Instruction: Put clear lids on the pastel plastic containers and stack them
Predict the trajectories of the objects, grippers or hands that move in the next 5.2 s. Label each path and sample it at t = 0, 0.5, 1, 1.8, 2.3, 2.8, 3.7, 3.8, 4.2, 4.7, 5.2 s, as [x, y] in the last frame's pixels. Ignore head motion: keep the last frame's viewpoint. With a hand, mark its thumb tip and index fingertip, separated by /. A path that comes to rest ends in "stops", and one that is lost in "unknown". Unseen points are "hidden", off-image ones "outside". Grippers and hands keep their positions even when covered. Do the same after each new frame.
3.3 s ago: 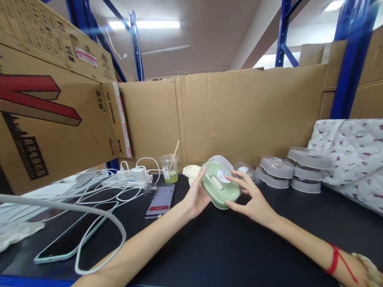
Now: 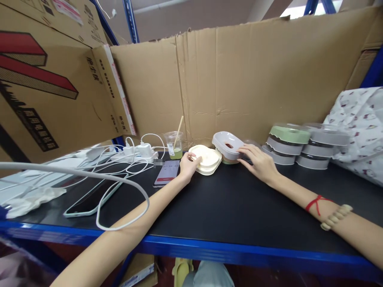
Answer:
lavender slotted container: [229, 144] [224, 149] [218, 156] [228, 173] [223, 171] [226, 166] [226, 166] [225, 166] [225, 167] [227, 167] [229, 173]
cream plastic tray: [204, 157] [204, 156] [214, 176] [227, 171] [222, 169] [223, 162] hidden hidden hidden hidden hidden
clear lid with sticker: [258, 146] [258, 146] [258, 146] [258, 146] [256, 150] [259, 138] [225, 157] [225, 157] [225, 158] [227, 160] [228, 166]
left hand: [200, 159]/[195, 158] [196, 158]/[198, 152] [211, 154]/[216, 153] [224, 163]/[225, 161] [213, 165]/[220, 163] [217, 159]/[219, 153] [216, 152]/[223, 149] [218, 152]/[222, 150] [218, 154]/[218, 150] [216, 158]/[220, 153] [211, 152]/[218, 157]
right hand: [238, 158]/[235, 152] [235, 164]/[230, 156] [229, 175]/[222, 172] [233, 156]/[227, 162] [248, 161]/[250, 147] [253, 147]/[255, 138] [228, 166]/[228, 152] [228, 167]/[228, 153] [227, 169]/[228, 154] [230, 160]/[225, 160] [232, 162]/[225, 168]

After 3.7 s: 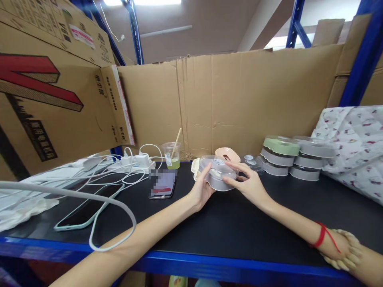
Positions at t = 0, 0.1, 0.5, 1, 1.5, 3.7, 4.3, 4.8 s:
lavender slotted container: [220, 177] [219, 177] [219, 178] [221, 178] [223, 184] [322, 137] [318, 137] [318, 137]
cream plastic tray: hidden hidden hidden hidden hidden [213, 167] [210, 172] [213, 178]
clear lid with sticker: [218, 169] [218, 169] [218, 170] [221, 172] [222, 178] [322, 131] [318, 130] [318, 130]
left hand: [211, 164]/[218, 161] [213, 163]/[217, 161] [213, 165]/[214, 161] [211, 169]/[216, 164] [207, 164]/[214, 168] [211, 169]/[218, 174] [207, 175]/[203, 168] [206, 179]/[209, 176]
right hand: [222, 178]/[222, 164] [222, 178]/[222, 164] [221, 180]/[222, 166] [224, 172]/[220, 171] [226, 173]/[220, 179] [328, 144]/[344, 144] [234, 174]/[230, 161] [239, 174]/[232, 170]

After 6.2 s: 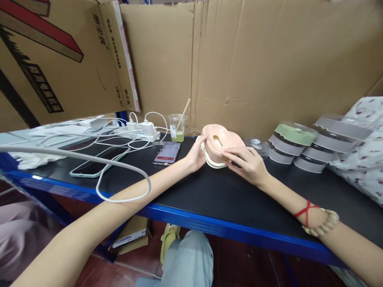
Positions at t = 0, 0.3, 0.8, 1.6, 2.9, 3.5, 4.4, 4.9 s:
pink slotted container: [216, 143] [214, 144] [220, 151] [224, 158] [226, 154] [226, 152] [226, 154] [228, 156]
cream plastic tray: [213, 162] [214, 145] [218, 151] [221, 157] hidden hidden hidden hidden
clear lid with sticker: [259, 146] [259, 146] [259, 146] [254, 147] [256, 148] [234, 143] [227, 145] [228, 148]
left hand: [209, 134]/[219, 136] [208, 134]/[217, 135] [215, 141]/[217, 140] [212, 145]/[219, 148] [212, 147]/[217, 147] [208, 140]/[218, 143] [210, 140]/[220, 142] [214, 144]/[223, 146]
right hand: [228, 158]/[223, 153] [226, 161]/[219, 157] [229, 149]/[231, 142] [246, 150]/[251, 139] [254, 146]/[258, 141] [244, 149]/[237, 141] [237, 146]/[231, 141] [240, 143]/[227, 150]

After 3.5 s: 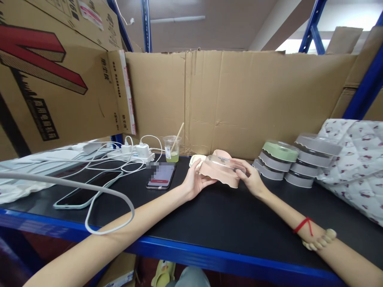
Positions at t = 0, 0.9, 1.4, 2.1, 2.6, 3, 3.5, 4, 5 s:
pink slotted container: [219, 173] [219, 175] [222, 177] [220, 178] [219, 178] [229, 167] [299, 138] [291, 141] [289, 141]
clear lid with sticker: [226, 163] [220, 166] [221, 168] [219, 169] [218, 168] [229, 159] [299, 130] [293, 135] [291, 135]
left hand: [201, 161]/[211, 164] [204, 161]/[213, 163] [207, 165]/[216, 167] [205, 160]/[213, 166] [204, 162]/[211, 165] [200, 160]/[208, 160] [201, 164]/[209, 164] [203, 165]/[211, 165] [202, 174]/[195, 165]
right hand: [235, 169]/[229, 161] [229, 166]/[223, 161] [231, 163]/[220, 170] [232, 167]/[218, 169] [229, 168]/[218, 170] [241, 158]/[231, 157] [299, 137]/[316, 134] [293, 148]/[308, 142] [231, 181]/[225, 179]

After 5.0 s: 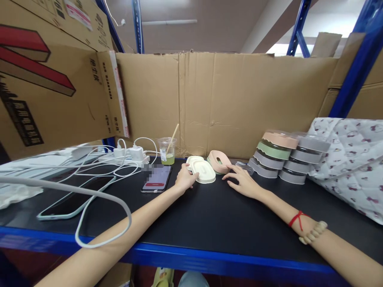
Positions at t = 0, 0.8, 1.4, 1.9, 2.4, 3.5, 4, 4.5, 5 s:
pink slotted container: [220, 161] [224, 166] [207, 171] [214, 179] [208, 174] [211, 173] [211, 175] [211, 175] [226, 159]
cream plastic tray: [204, 171] [210, 180] [197, 182] [212, 178] [205, 172] hidden hidden hidden hidden
clear lid with sticker: [244, 167] [244, 167] [244, 167] [244, 167] [237, 167] [221, 166] [213, 167] [211, 167] [227, 152]
left hand: [199, 176]/[191, 167] [202, 178]/[207, 176] [201, 166]/[203, 166] [209, 173]/[213, 172] [200, 169]/[206, 167] [201, 161]/[210, 163] [203, 164]/[212, 164] [199, 165]/[207, 164] [193, 157]/[205, 161]
right hand: [228, 182]/[222, 179] [229, 178]/[223, 172] [217, 186]/[210, 176] [216, 176]/[214, 169] [230, 170]/[229, 160] [220, 174]/[221, 165] [217, 178]/[216, 168] [214, 187]/[211, 167] [239, 166]/[225, 158]

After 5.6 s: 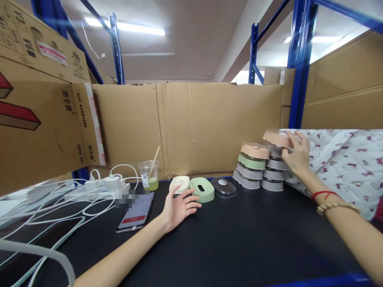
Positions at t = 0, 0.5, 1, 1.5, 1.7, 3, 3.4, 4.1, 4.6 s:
pink slotted container: [255, 151] [247, 149] [251, 152] stops
green slotted container: [202, 190] [202, 190] [198, 190] [189, 197] [187, 194] [186, 194] [189, 200] [186, 196] [189, 196]
cream plastic tray: [180, 184] [180, 184] [180, 190] [184, 213] [184, 211] [187, 193] [191, 198] [188, 194] [189, 192]
clear lid with sticker: [256, 146] [247, 145] [251, 147] stops
left hand: [182, 184]/[194, 188] [185, 188]/[187, 196] [177, 192]/[176, 196] [179, 200]/[180, 200] [179, 196]/[182, 198] [183, 185]/[185, 186] [186, 185]/[189, 188] [181, 181]/[182, 186] [175, 178]/[181, 182]
right hand: [283, 147]/[282, 132] [244, 154]/[243, 147] [197, 201]/[195, 190] [188, 211]/[187, 197] [186, 213]/[185, 198] [193, 194]/[190, 191] [193, 187]/[191, 190] [192, 191]/[190, 192] [198, 187]/[194, 190]

